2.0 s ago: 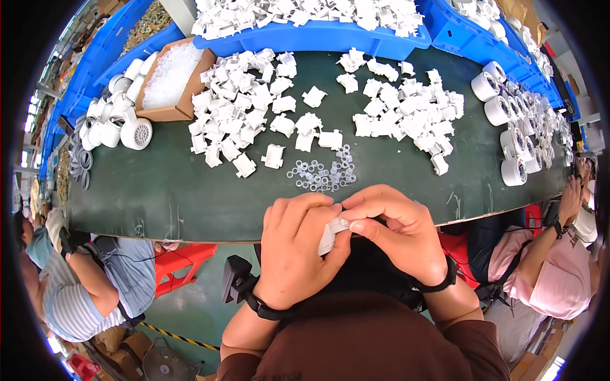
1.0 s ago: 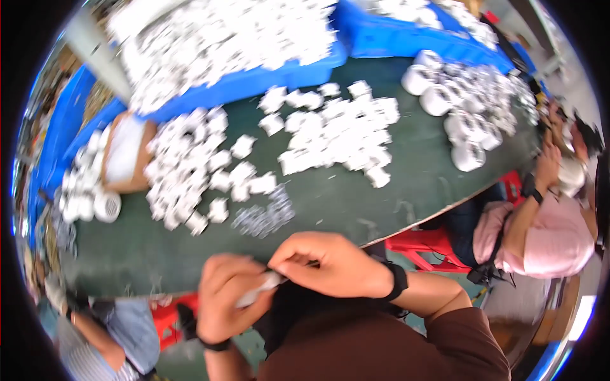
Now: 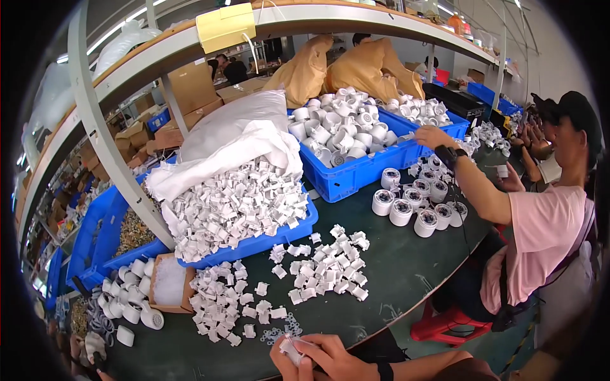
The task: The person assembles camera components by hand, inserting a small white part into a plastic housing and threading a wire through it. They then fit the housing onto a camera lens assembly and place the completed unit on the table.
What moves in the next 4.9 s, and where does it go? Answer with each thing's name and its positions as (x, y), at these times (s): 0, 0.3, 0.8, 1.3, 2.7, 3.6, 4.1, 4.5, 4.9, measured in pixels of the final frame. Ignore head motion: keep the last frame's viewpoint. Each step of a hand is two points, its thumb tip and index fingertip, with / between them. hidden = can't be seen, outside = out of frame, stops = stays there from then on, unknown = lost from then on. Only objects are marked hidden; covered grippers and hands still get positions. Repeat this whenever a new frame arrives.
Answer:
white cylindrical camera housing: (294, 351) (291, 363) (287, 366) (289, 368) (297, 372) (269, 367) (267, 360) (268, 363) (270, 368)
small white plastic clip: hidden hidden hidden hidden (297, 346) (301, 363) (296, 358) (290, 359) (282, 361)
left hand: (307, 360)/(290, 340) (300, 361)/(286, 346) (286, 364)/(282, 354) (297, 362)/(293, 355) (305, 367)/(311, 360) (283, 360)/(282, 353) (290, 363)/(286, 349) (293, 365)/(286, 352) (291, 366)/(287, 356)
right hand: (309, 367)/(301, 343) (302, 362)/(294, 341) (293, 360)/(290, 355) (311, 357)/(306, 352) (314, 351)/(303, 344) (310, 367)/(296, 349) (303, 367)/(291, 350) (300, 369)/(289, 352) (300, 361)/(291, 357)

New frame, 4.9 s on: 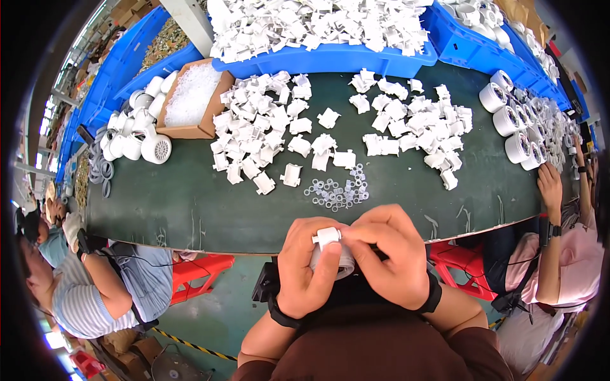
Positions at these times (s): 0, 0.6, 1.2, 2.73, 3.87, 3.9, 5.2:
white cylindrical camera housing: (334, 259) (333, 253) (342, 255) (118, 194) stops
white cylindrical camera housing: (506, 121) (506, 121) (506, 121) (504, 124) (384, 225) (386, 227) (400, 217)
small white plastic clip: (327, 236) (342, 241) (350, 241) hidden hidden hidden hidden
small translucent ring: hidden (355, 168) (357, 239) hidden hidden hidden hidden
left hand: (336, 246)/(335, 230) (341, 244)/(345, 224) (351, 246)/(352, 228) outside outside (296, 362)/(295, 348) (294, 219)/(318, 229)
right hand: (351, 242)/(346, 235) (366, 168)/(363, 162) (367, 243)/(360, 236) (498, 131)/(512, 115) (376, 256)/(392, 198) (379, 253)/(394, 200) (327, 241)/(316, 225)

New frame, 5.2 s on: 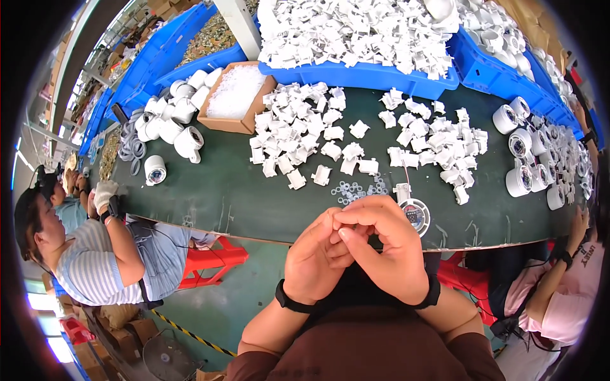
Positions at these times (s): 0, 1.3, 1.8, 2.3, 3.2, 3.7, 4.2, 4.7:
left hand: (322, 212)/(342, 223) (334, 219)/(345, 230) (331, 213)/(338, 232) (334, 212)/(343, 234) (334, 213)/(342, 233) (334, 218)/(346, 232) (335, 216)/(344, 230) (330, 213)/(346, 231)
right hand: (349, 234)/(341, 217) (360, 226)/(346, 215) (358, 222)/(339, 209) (361, 219)/(346, 211) (360, 217)/(342, 207) (360, 223)/(343, 211) (360, 222)/(343, 209) (356, 225)/(342, 211)

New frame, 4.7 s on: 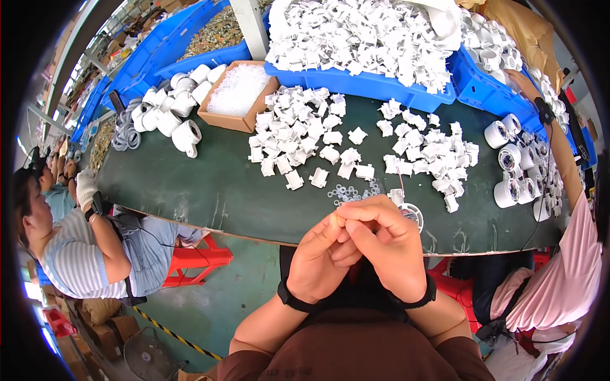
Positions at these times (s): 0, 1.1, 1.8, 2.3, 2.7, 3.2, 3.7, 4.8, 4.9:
left hand: (328, 214)/(342, 232) (317, 232)/(353, 222) (311, 222)/(343, 217) (319, 224)/(343, 207) (315, 221)/(339, 206) (316, 226)/(339, 210) (320, 231)/(326, 221) (331, 251)/(343, 250) (332, 250)/(344, 249)
right hand: (352, 226)/(340, 212) (341, 236)/(334, 219) (337, 237)/(329, 223) (335, 236)/(328, 226) (332, 233)/(324, 217) (334, 234)/(324, 221) (342, 242)/(340, 223) (355, 257)/(359, 250) (355, 256)/(358, 249)

